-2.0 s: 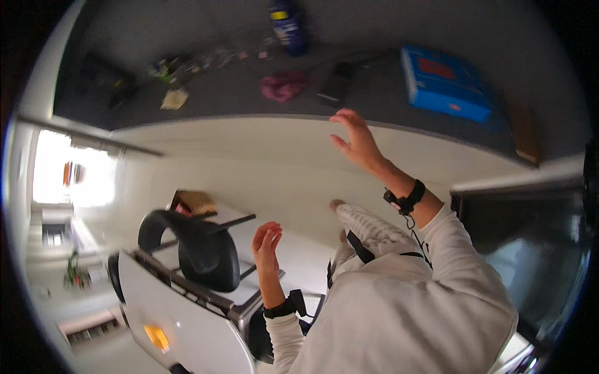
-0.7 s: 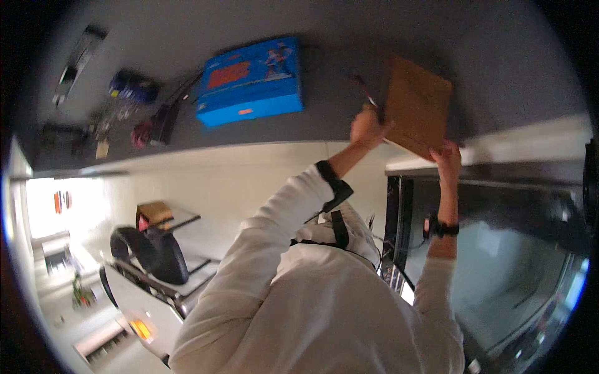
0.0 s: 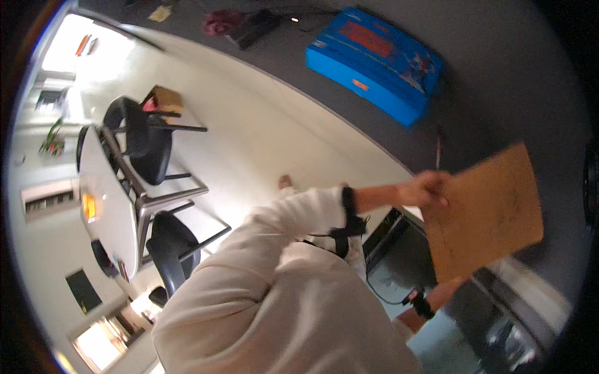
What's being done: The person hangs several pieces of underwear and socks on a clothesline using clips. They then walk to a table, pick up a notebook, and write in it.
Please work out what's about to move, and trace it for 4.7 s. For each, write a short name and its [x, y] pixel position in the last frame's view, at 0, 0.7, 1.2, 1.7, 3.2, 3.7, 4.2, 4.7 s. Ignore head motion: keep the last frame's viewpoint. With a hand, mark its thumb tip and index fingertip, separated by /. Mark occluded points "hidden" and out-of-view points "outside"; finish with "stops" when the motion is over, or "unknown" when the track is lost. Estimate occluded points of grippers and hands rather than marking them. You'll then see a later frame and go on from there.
brown-covered notebook: [483, 213] [154, 142] [171, 156] [144, 194] [118, 223] [125, 207] [119, 211] [119, 211]
black and clear pen: [438, 150] [436, 136] [377, 95] hidden [117, 221] [127, 204] [127, 198] [127, 198]
smartphone with orange edge: hidden hidden hidden hidden [113, 266] [113, 266] [124, 266] [126, 264]
left hand: [444, 206]/[455, 185] [155, 181]/[155, 170] [183, 185]/[183, 175] [160, 206]/[160, 196] [131, 235]/[132, 231] [133, 228]/[137, 226] [134, 275]/[125, 272] [136, 269]/[131, 271]
right hand: [473, 256]/[472, 241] [439, 134]/[443, 135] [381, 97]/[387, 82] [170, 161]/[169, 153] [107, 204]/[110, 204] [126, 173]/[123, 168] [124, 171]/[125, 170] [122, 181]/[122, 181]

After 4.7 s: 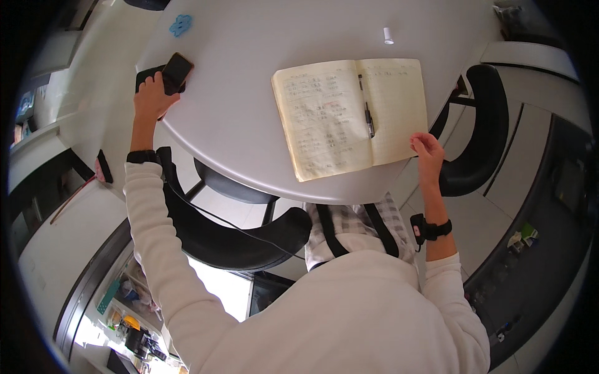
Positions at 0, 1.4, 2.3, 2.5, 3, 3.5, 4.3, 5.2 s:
black and clear pen: [366, 107] [407, 139] [392, 133] [394, 139] [413, 121] [413, 86] [407, 98] [408, 100]
smartphone with orange edge: [175, 73] [168, 87] stops
left hand: [172, 97]/[158, 74] [390, 157]/[393, 158] [367, 139]/[370, 134] [370, 145]/[373, 138] [375, 124]/[375, 99] [365, 121]/[370, 98] [365, 122]/[367, 103] [364, 123]/[366, 103]
right hand: [415, 139]/[415, 136] [416, 134]/[405, 138] [405, 135]/[402, 131] [402, 138]/[402, 136] [410, 118]/[418, 111] [392, 76]/[385, 74] [374, 84]/[377, 85] [375, 84]/[379, 87]

